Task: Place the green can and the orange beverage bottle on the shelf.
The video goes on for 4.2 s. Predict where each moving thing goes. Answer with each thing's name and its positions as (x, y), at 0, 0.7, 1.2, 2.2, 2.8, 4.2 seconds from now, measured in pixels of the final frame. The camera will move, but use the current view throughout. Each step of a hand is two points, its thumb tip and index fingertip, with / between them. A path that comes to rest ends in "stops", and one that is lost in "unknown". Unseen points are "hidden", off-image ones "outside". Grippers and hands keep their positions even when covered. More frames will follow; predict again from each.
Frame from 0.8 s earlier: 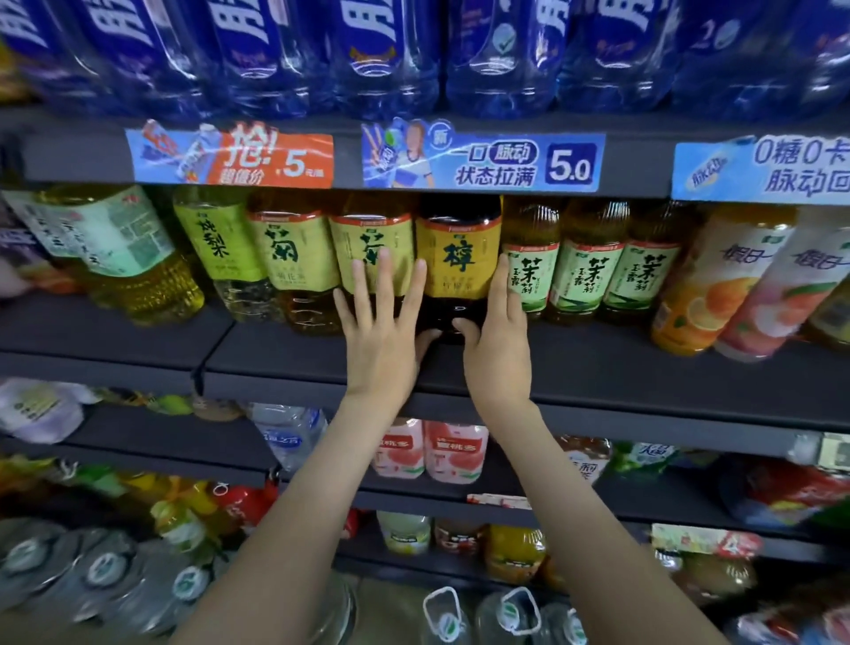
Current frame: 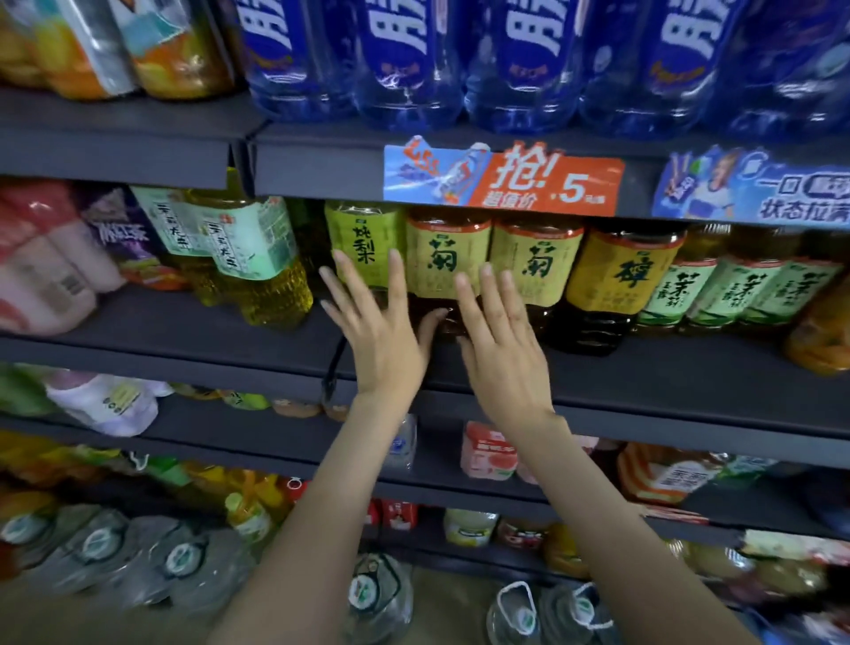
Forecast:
jasmine tea bottle with pale green label: (256, 253) (256, 253) (256, 253) (287, 240) (301, 256) (301, 256)
pink drink bottle with white label: (106, 400) (106, 400) (106, 400) (106, 400) (106, 400) (136, 393)
left hand: (442, 299)/(378, 244) (430, 352)/(406, 276) (320, 375)/(284, 295) (237, 286)/(170, 217) (4, 311)/outside (85, 410)/(82, 391)
right hand: (469, 333)/(472, 269) (438, 358)/(455, 277) (337, 388)/(331, 294) (256, 285)/(294, 218) (67, 328)/(35, 252) (95, 418)/(136, 389)

